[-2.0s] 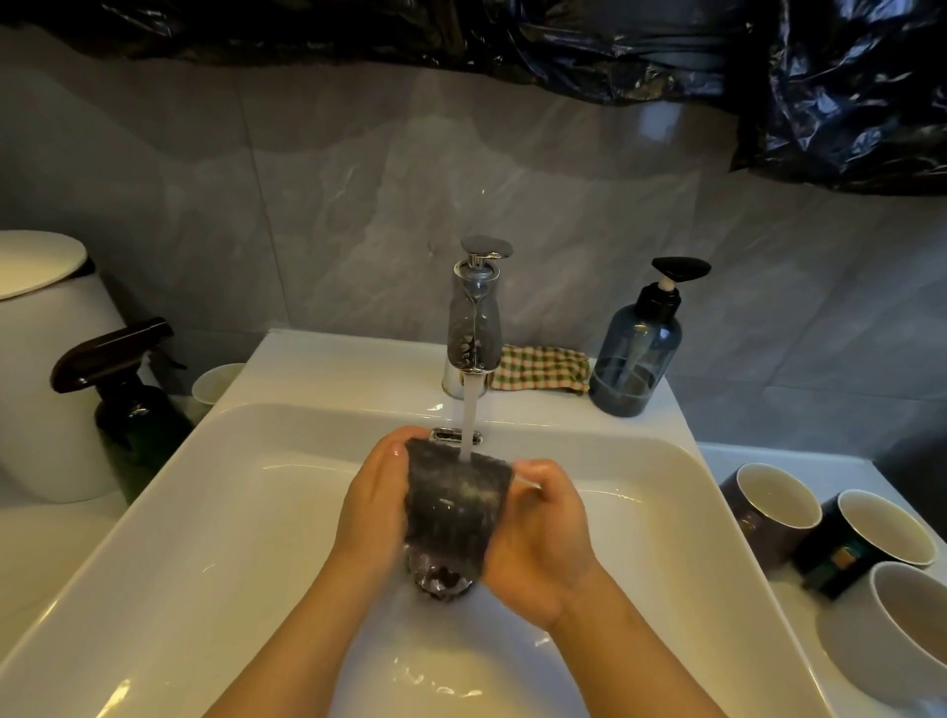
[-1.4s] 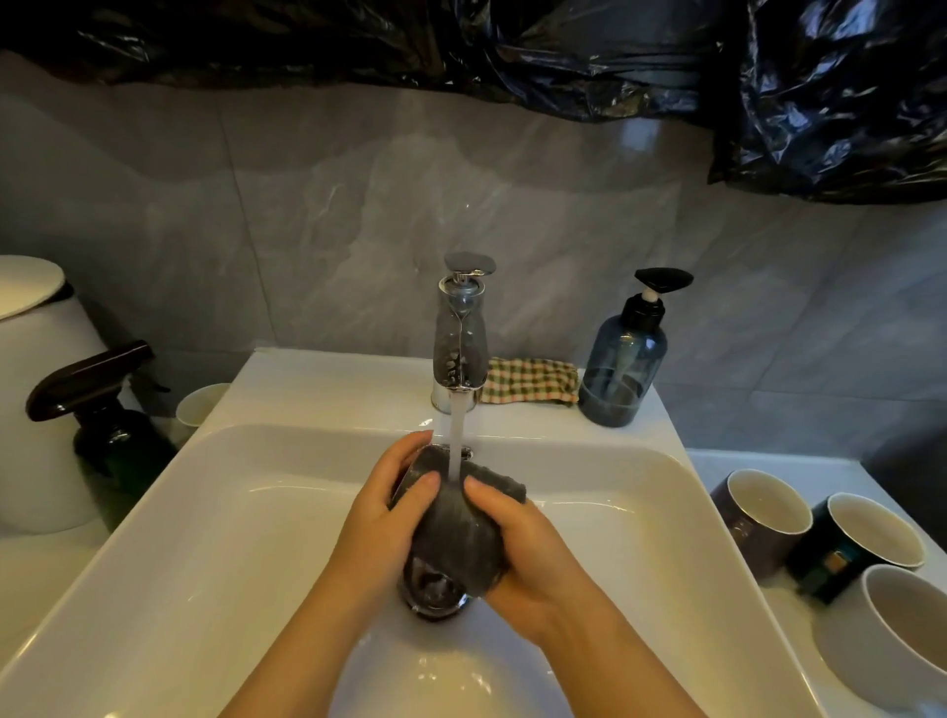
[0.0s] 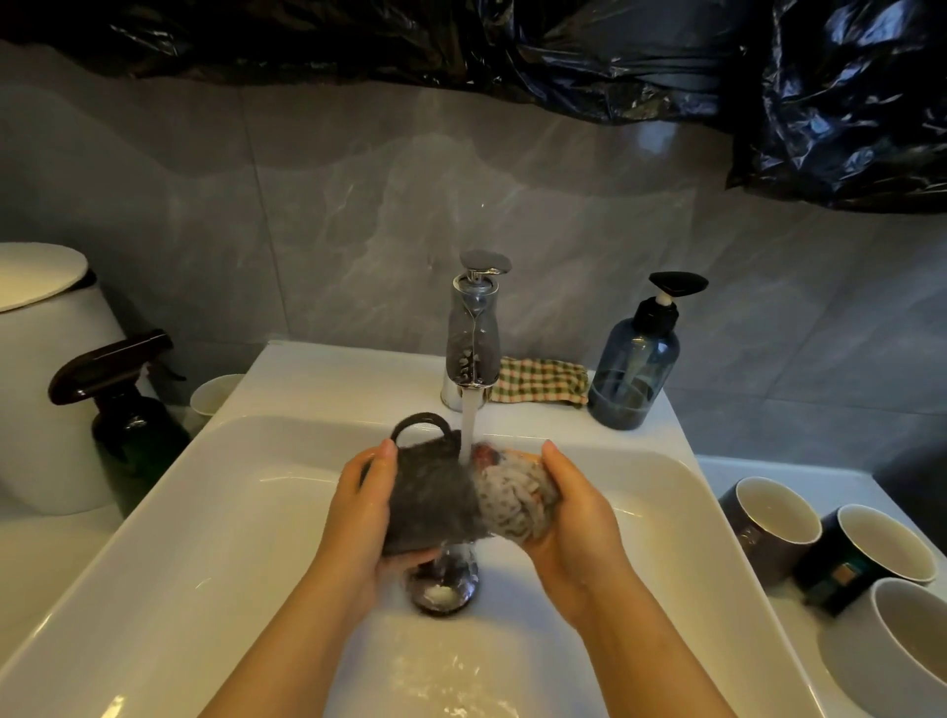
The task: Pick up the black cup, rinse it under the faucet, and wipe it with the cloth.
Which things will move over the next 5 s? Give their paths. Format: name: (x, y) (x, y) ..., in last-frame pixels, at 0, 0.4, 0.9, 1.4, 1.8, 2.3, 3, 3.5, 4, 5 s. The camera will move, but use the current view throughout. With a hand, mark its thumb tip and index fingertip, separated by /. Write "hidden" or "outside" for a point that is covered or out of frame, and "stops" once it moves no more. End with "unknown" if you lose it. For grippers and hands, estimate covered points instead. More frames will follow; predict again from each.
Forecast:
black mug: (432, 494) (428, 497) (420, 497) (453, 552) (458, 538) (458, 506) (463, 470) (463, 494) (443, 503) (481, 578)
grey cloth: (513, 494) (473, 504) (464, 507) (498, 516) (536, 476) (497, 458) (475, 495) (490, 523) (490, 511) (511, 476)
left hand: (392, 435)/(404, 443) (423, 451)/(407, 433) (398, 444)/(412, 449) (463, 440)/(440, 488) (449, 450)/(446, 498) (427, 465)/(425, 499) (433, 454)/(461, 473) (430, 457)/(417, 499) (402, 467)/(396, 507) (444, 484)/(404, 519)
right hand: (526, 439)/(481, 454) (456, 468)/(476, 432) (424, 499)/(434, 478) (474, 464)/(487, 475) (531, 428)/(559, 421) (517, 434)/(507, 422) (428, 481)/(431, 427) (482, 465)/(490, 449) (490, 466)/(488, 442) (499, 444)/(464, 475)

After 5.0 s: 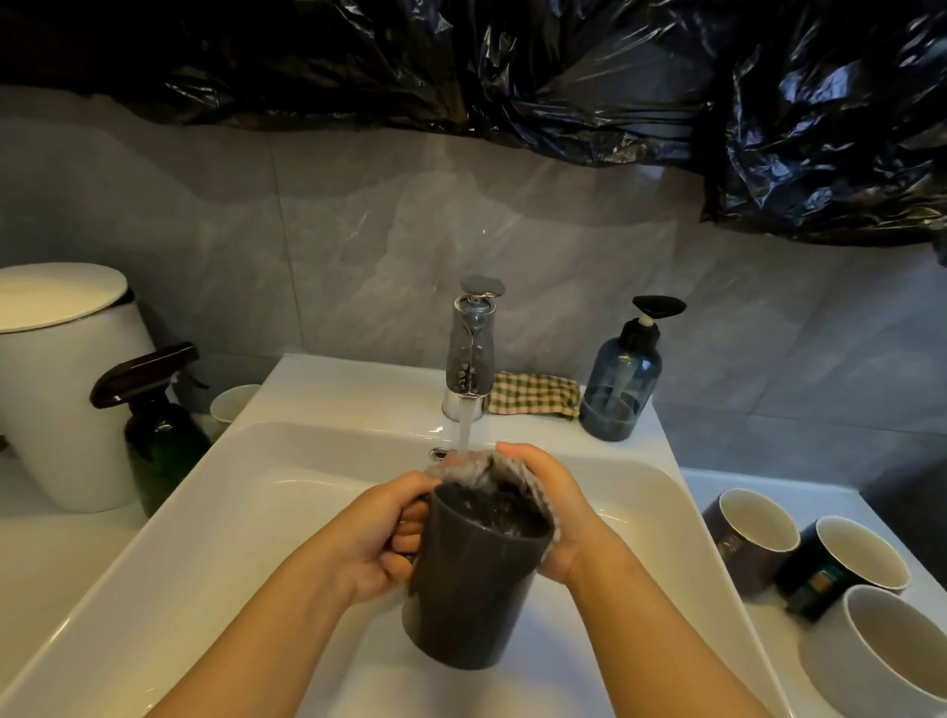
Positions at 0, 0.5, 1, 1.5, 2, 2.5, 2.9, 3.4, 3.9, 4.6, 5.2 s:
black mug: (473, 570) (449, 506) (463, 501) (484, 503) (449, 504) (426, 528) (403, 542) (397, 530) (428, 626) outside outside
grey cloth: (503, 478) (473, 524) (485, 508) (519, 515) (512, 530) (493, 577) (511, 602) (550, 668) (567, 661) outside outside
left hand: (442, 485)/(406, 514) (414, 471)/(410, 490) (434, 458)/(433, 487) (436, 453)/(424, 490) (419, 457)/(423, 501) (411, 484)/(399, 530) (431, 523)/(399, 548) (432, 602)/(416, 565) (453, 573)/(414, 616) (880, 607)/outside (853, 700)/outside
right hand: (493, 449)/(460, 475) (485, 481)/(480, 454) (503, 451)/(506, 424) (533, 456)/(495, 483) (512, 504)/(522, 508) (482, 577)/(484, 555) (505, 579)/(504, 562) (532, 565)/(541, 620) (546, 568)/(556, 618) outside outside

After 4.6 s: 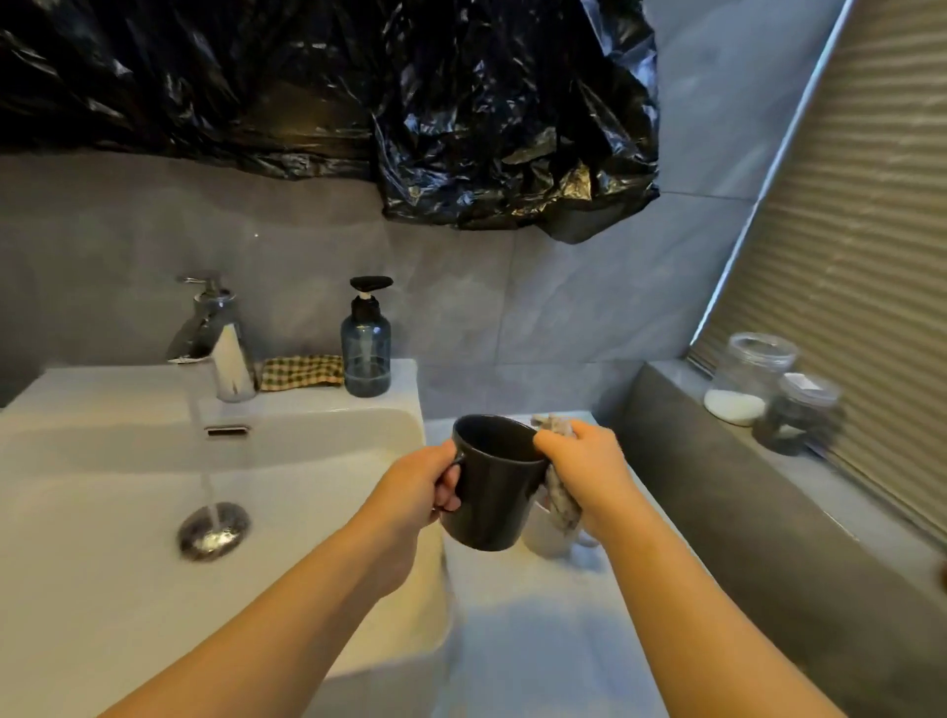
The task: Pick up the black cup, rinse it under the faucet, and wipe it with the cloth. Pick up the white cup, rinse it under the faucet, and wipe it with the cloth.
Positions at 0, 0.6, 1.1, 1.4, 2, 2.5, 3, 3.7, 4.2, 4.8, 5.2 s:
black mug: (493, 483) (526, 531) (490, 517) (489, 511) stops
white mug: (547, 533) (547, 533) (557, 509) (557, 518) (553, 516) (574, 510) (413, 438) (217, 486) (216, 473) (184, 468) (196, 460)
grey cloth: (559, 474) (584, 513) (617, 554) (607, 583) (630, 601) (621, 571) (446, 493) (262, 526) (279, 495) (276, 500) (281, 494)
left hand: (448, 442)/(454, 479) (500, 526)/(511, 548) (477, 526)/(494, 541) (475, 512)/(487, 540) (563, 532)/(573, 548) (559, 508)/(571, 529) (378, 425)/(375, 464) (166, 479)/(146, 506) (165, 479)/(168, 508) (174, 482)/(154, 516) (167, 488)/(143, 507)
right hand: (536, 441)/(533, 449) (563, 481)/(566, 494) (601, 517)/(595, 528) (575, 537)/(573, 560) (604, 546)/(601, 559) (603, 521)/(604, 542) (429, 441)/(435, 456) (251, 474)/(252, 493) (281, 475)/(296, 463) (271, 476)/(298, 458) (297, 471)/(296, 463)

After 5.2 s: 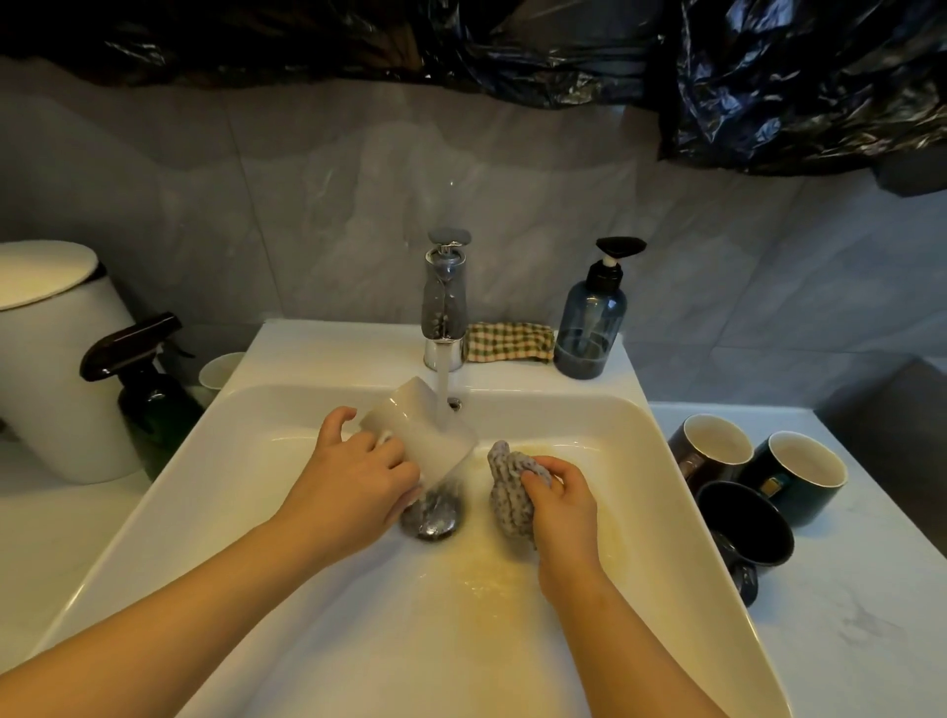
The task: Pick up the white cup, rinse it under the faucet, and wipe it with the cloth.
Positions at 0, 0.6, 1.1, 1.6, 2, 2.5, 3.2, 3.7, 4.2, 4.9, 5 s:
white mug: (419, 437) (440, 446) (431, 476) (447, 473) (430, 474) (413, 444) (416, 453) (429, 483) (416, 448) (431, 463) (419, 455)
grey cloth: (513, 490) (484, 437) (478, 487) (503, 452) (443, 437) (408, 434) (420, 463) (442, 464) (430, 459) (454, 473) (434, 455)
left hand: (411, 473)/(385, 487) (429, 412)/(418, 441) (428, 422)/(419, 417) (408, 426)/(432, 436) (402, 431)/(414, 424) (408, 411)/(401, 407) (413, 422)/(424, 417) (418, 425)/(421, 424) (408, 413)/(400, 404) (409, 422)/(425, 421) (407, 419)/(419, 414)
right hand: (527, 465)/(528, 457) (458, 417)/(459, 409) (444, 418)/(445, 427) (506, 377)/(525, 357) (442, 406)/(439, 395) (420, 421)/(408, 397) (417, 430)/(421, 387) (446, 403)/(448, 380) (419, 445)/(425, 401) (460, 413)/(461, 390) (397, 441)/(418, 399)

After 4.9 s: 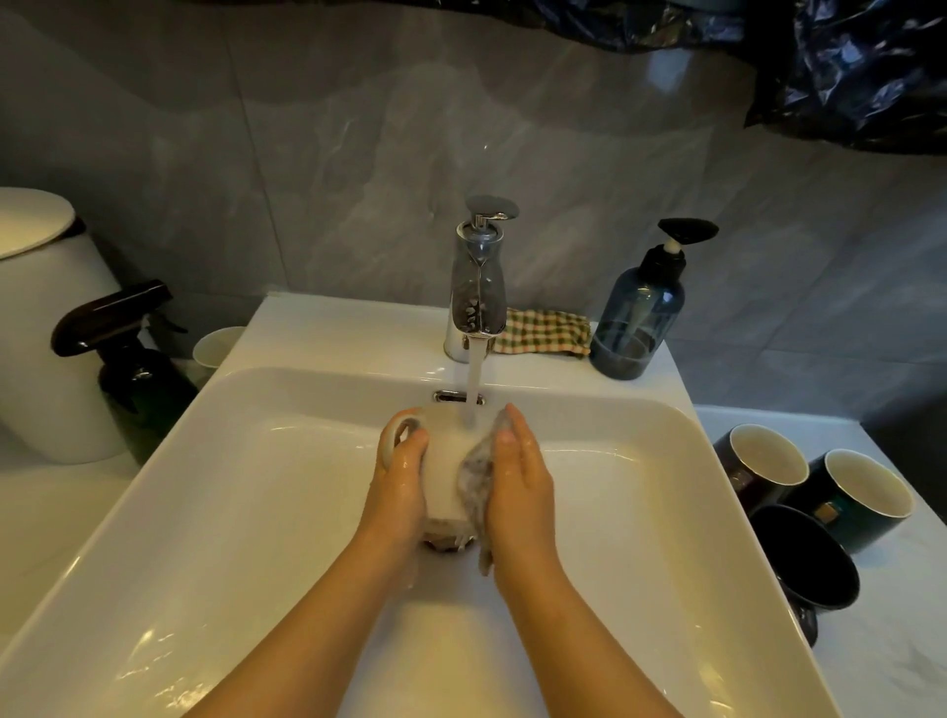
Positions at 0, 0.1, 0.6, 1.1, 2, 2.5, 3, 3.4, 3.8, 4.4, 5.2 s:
white mug: (451, 471) (438, 461) (441, 482) (458, 478) (435, 451) (445, 474) (443, 461) (461, 466) (459, 466) (445, 459) (417, 477)
grey cloth: (479, 486) (461, 468) (462, 476) (502, 498) (453, 482) (480, 471) (482, 497) (498, 493) (503, 484) (471, 478) (442, 476)
left hand: (429, 423)/(447, 422) (427, 419)/(440, 412) (418, 425)/(432, 430) (421, 430)/(439, 448) (438, 416)/(405, 396) (437, 425)/(426, 420) (418, 416)/(420, 414) (438, 404)/(442, 406) (431, 405)/(448, 426) (420, 410)/(456, 426) (440, 418)/(428, 431)
right hand: (490, 417)/(491, 389) (417, 448)/(444, 401) (445, 426)/(467, 390) (501, 419)/(491, 401) (447, 424)/(502, 376) (482, 406)/(480, 387) (463, 418)/(460, 397) (498, 414)/(497, 394) (500, 407)/(475, 400) (481, 415)/(481, 396) (442, 432)/(472, 379)

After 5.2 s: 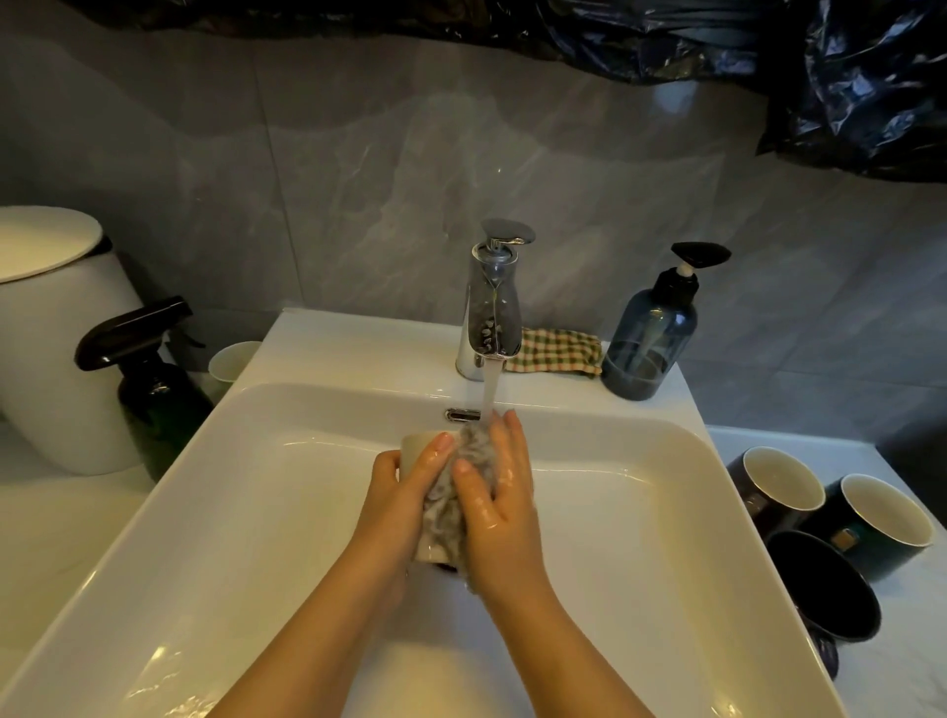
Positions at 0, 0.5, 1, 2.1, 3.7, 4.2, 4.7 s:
white mug: (429, 496) (451, 496) (467, 498) (443, 475) (466, 487) (467, 487) (458, 487)
grey cloth: (456, 496) (508, 498) (519, 509) (493, 475) (511, 479) (546, 452) (534, 452)
left hand: (454, 437)/(441, 449) (424, 434)/(470, 452) (506, 512)/(457, 420) (452, 445)/(423, 416) (472, 466)/(460, 430) (452, 466)/(458, 451) (455, 473)/(450, 433)
right hand: (456, 452)/(486, 398) (501, 422)/(468, 433) (520, 443)/(479, 456) (498, 415)/(480, 410) (496, 453)/(494, 416) (508, 448)/(484, 449) (521, 455)/(509, 469)

